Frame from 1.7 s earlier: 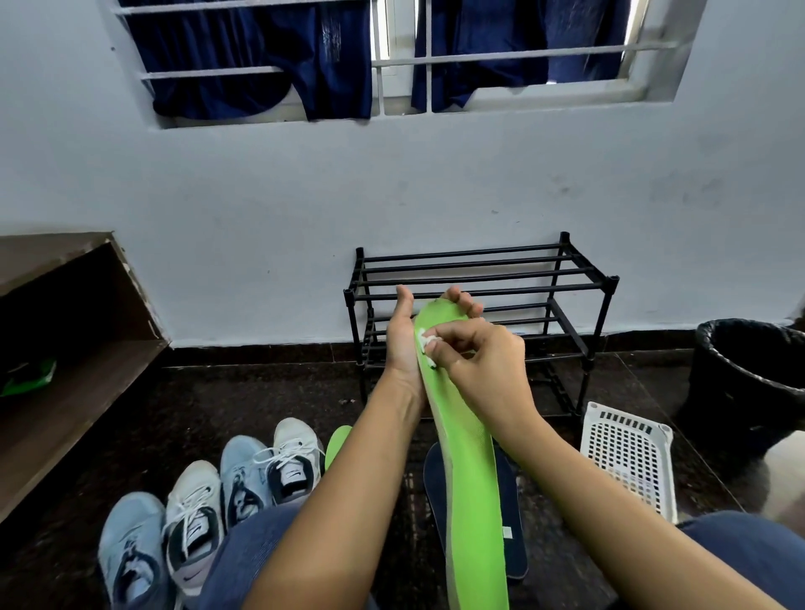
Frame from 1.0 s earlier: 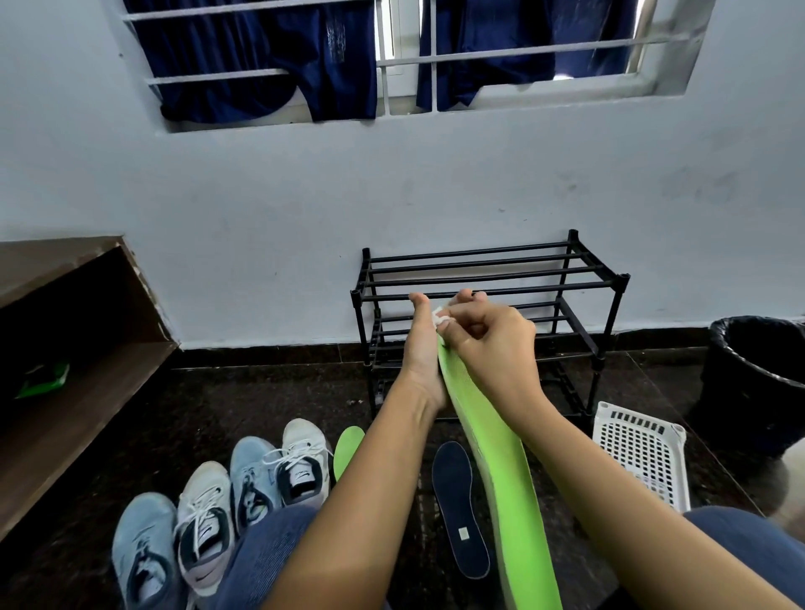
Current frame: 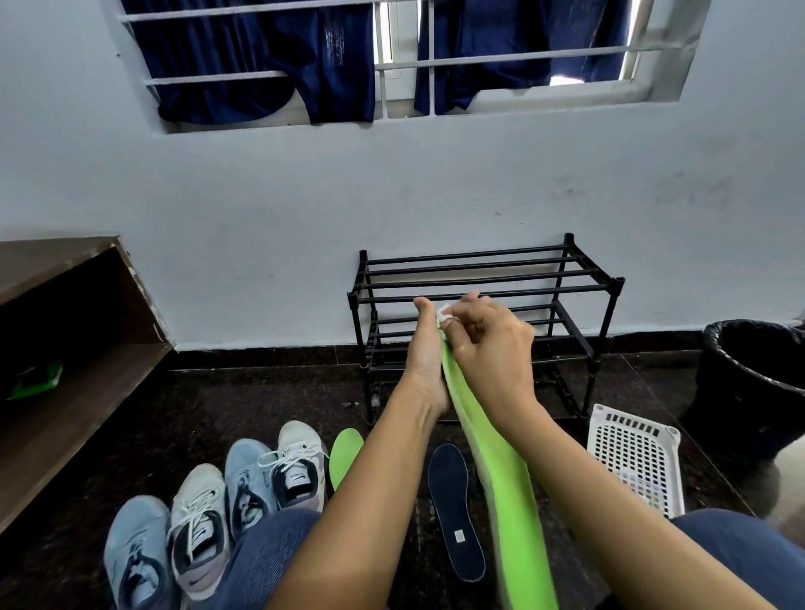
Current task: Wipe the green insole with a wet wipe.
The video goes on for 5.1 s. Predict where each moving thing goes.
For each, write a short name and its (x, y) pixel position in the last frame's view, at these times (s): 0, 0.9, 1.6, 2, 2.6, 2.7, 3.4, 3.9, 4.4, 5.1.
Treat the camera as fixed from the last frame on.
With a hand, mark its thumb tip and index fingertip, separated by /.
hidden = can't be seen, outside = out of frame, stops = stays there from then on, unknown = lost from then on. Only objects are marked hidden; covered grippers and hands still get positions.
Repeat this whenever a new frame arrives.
green insole: (498, 463) (490, 458) (477, 457) (480, 462) (490, 466) (483, 463) (493, 462) (485, 451) (490, 451) (486, 439)
white wet wipe: (443, 318) (442, 339) (421, 360) (433, 345) (430, 340) (428, 351) (436, 349) (431, 356) (442, 359) (450, 360)
left hand: (417, 293)/(481, 301) (411, 295)/(468, 311) (395, 295)/(445, 312) (404, 302)/(470, 320) (399, 308)/(472, 316) (396, 307)/(464, 317) (437, 304)/(450, 316) (418, 298)/(435, 307) (423, 300)/(438, 314) (413, 303)/(432, 308)
right hand: (450, 320)/(444, 313) (446, 337)/(440, 329) (420, 361)/(413, 354) (434, 346)/(428, 341) (433, 343)/(427, 337) (427, 353)/(421, 347) (438, 349)/(432, 342) (431, 354)/(427, 350) (441, 355)/(437, 352) (452, 353)/(448, 351)

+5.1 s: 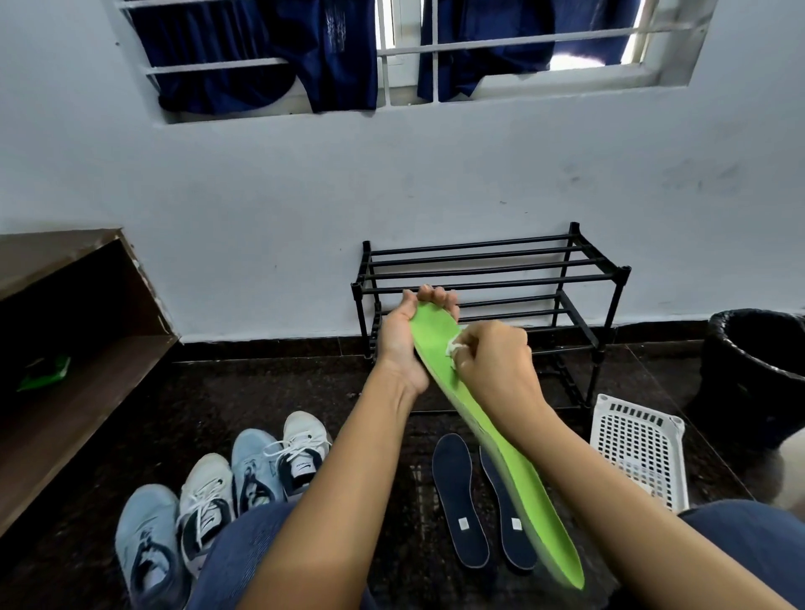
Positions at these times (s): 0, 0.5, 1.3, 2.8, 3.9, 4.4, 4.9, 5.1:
green insole: (492, 428) (493, 457) (474, 460) (417, 459) (408, 513) stops
green insole: (342, 438) (342, 438) (342, 438) (342, 438) (342, 438) (342, 438) (321, 400) (314, 413)
white wet wipe: (455, 350) (434, 328) (416, 358) (415, 423) (411, 490) (367, 499) (371, 505) (373, 518)
left hand: (418, 293)/(438, 297) (436, 293)/(461, 301) (421, 295)/(437, 310) (312, 365)/(359, 360) (316, 485)/(351, 489) (323, 492)/(351, 496) (321, 490)/(346, 492) (315, 493)/(342, 493)
right hand: (458, 342)/(453, 340) (436, 327)/(432, 320) (419, 356)/(413, 349) (418, 421)/(415, 423) (407, 488)/(410, 494) (369, 488)/(367, 492) (372, 499)/(377, 501) (375, 512)/(378, 516)

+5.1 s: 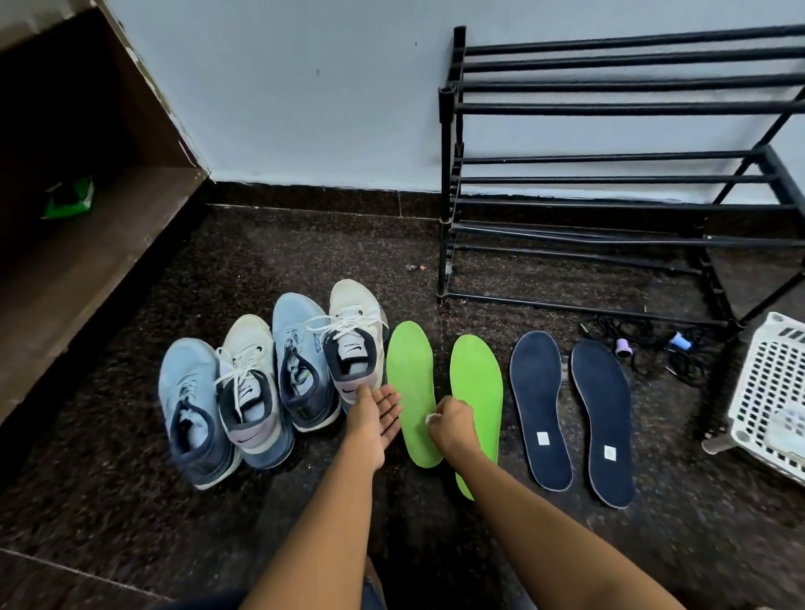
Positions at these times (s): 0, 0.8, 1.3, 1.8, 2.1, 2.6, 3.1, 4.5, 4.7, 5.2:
green insole: (413, 391) (554, 234) (640, 112) (677, 45) (656, 34) outside outside outside outside outside
white wet wipe: (433, 419) (651, 307) outside outside outside hidden outside outside outside outside
left hand: (366, 384)/(398, 388) (426, 241)/(473, 267) (741, 148)/outside outside outside outside unknown
right hand: (435, 414)/(438, 416) (656, 296)/(652, 305) outside outside outside unknown

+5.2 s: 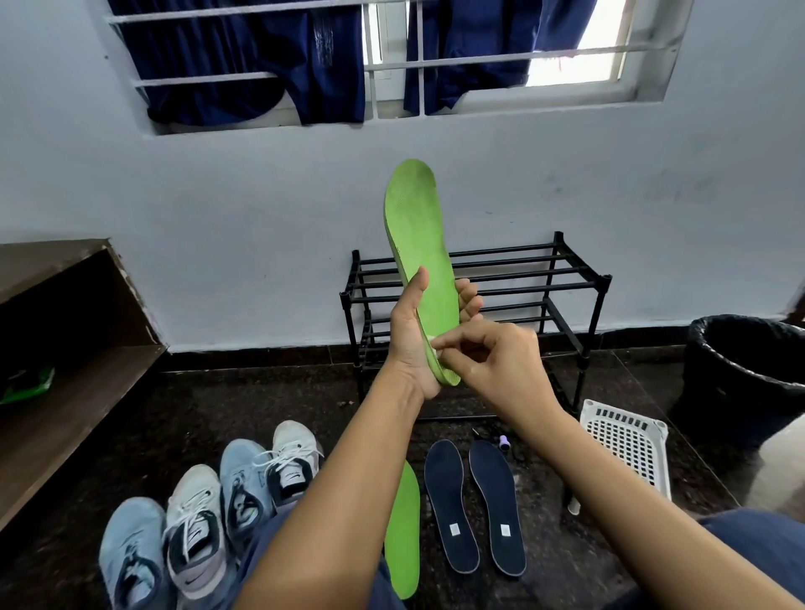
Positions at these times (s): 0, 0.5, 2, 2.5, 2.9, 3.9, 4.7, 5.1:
green insole: (424, 264) (417, 257) (422, 271) (401, 267) (420, 271) (381, 267) (391, 269) (424, 268)
white wet wipe: (436, 345) (442, 345) (425, 334) (416, 357) (417, 343) (399, 369) (403, 374) (419, 370)
left hand: (435, 269)/(471, 289) (417, 267)/(463, 281) (425, 276)/(469, 289) (401, 267)/(448, 280) (423, 273)/(463, 293) (394, 268)/(431, 273) (392, 266)/(442, 282) (414, 270)/(463, 299)
right hand: (442, 352)/(430, 343) (446, 350)/(436, 340) (433, 338)/(423, 329) (424, 357)/(413, 350) (427, 347)/(417, 336) (403, 370)/(394, 362) (410, 374)/(400, 367) (433, 369)/(417, 363)

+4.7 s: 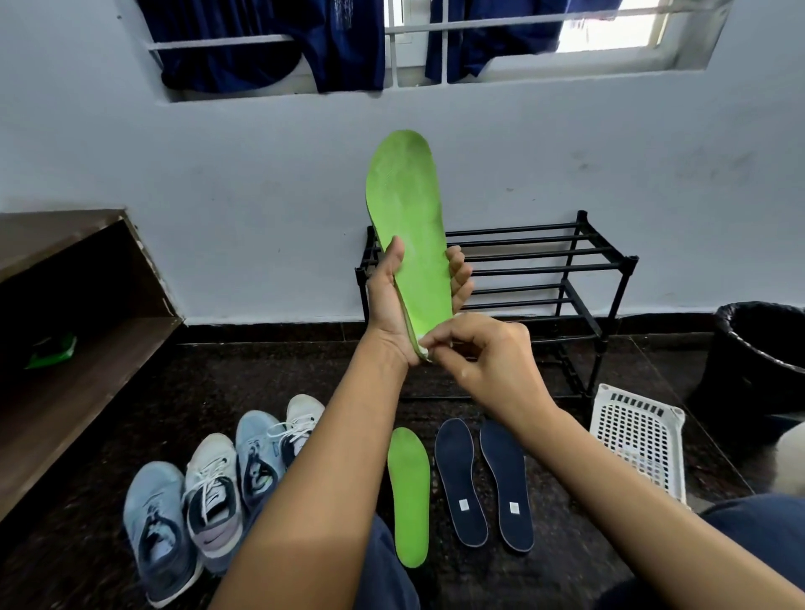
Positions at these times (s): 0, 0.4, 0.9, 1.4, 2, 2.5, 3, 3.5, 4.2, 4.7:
green insole: (414, 240) (448, 240) (416, 235) (411, 235) (409, 235) (434, 230) (421, 230) (420, 230) (413, 234) (412, 238)
white wet wipe: (424, 348) (440, 346) (414, 317) (420, 326) (426, 333) (440, 301) (456, 302) (459, 313) (445, 327) (431, 321)
left hand: (415, 237)/(466, 255) (438, 243)/(487, 274) (415, 229)/(465, 252) (406, 230)/(457, 246) (405, 228)/(456, 243) (433, 230)/(478, 252) (421, 231)/(469, 246) (419, 232)/(469, 240) (413, 236)/(460, 243) (418, 237)/(460, 242)
right hand: (431, 349)/(421, 341) (454, 344)/(438, 338) (427, 324)/(414, 313) (428, 328)/(418, 318) (432, 334)/(422, 325) (449, 312)/(439, 301) (464, 304)/(453, 297) (465, 315)/(456, 311) (449, 329)/(439, 322) (442, 320)/(428, 314)

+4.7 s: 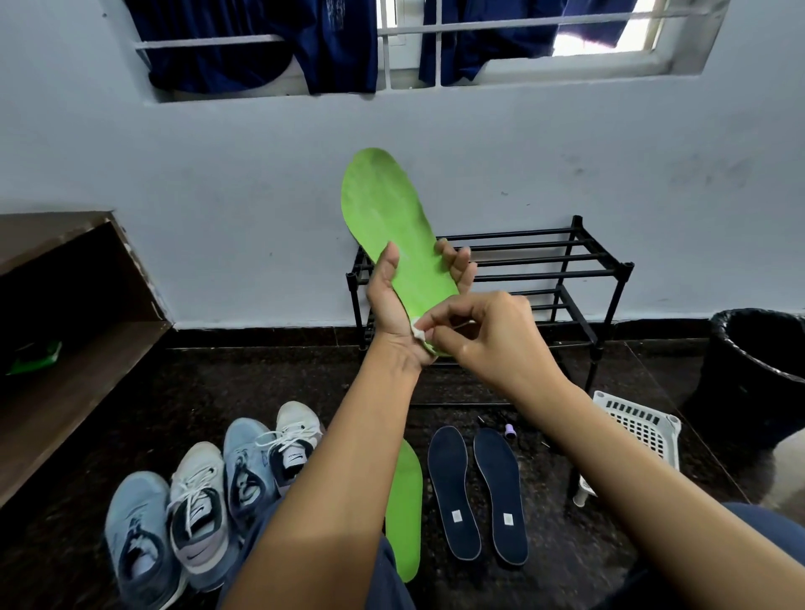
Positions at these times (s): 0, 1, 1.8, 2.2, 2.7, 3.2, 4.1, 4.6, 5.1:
green insole: (400, 247) (404, 242) (409, 239) (402, 241) (412, 244) (418, 245) (438, 251) (441, 256) (392, 239)
white wet wipe: (419, 333) (435, 351) (452, 340) (438, 350) (452, 325) (450, 323) (444, 320) (442, 324) (430, 347)
left hand: (406, 245)/(450, 251) (406, 248)/(457, 254) (412, 250)/(462, 258) (398, 249)/(453, 257) (412, 252)/(463, 264) (420, 249)/(472, 265) (438, 256)/(488, 280) (438, 257)/(487, 282) (392, 242)/(443, 250)
right hand: (431, 332)/(416, 327) (447, 352)/(432, 347) (466, 344)/(449, 342) (450, 350)/(435, 348) (462, 330)/(449, 323) (460, 329)/(446, 323) (458, 326)/(444, 314) (454, 328)/(440, 317) (442, 352)/(428, 346)

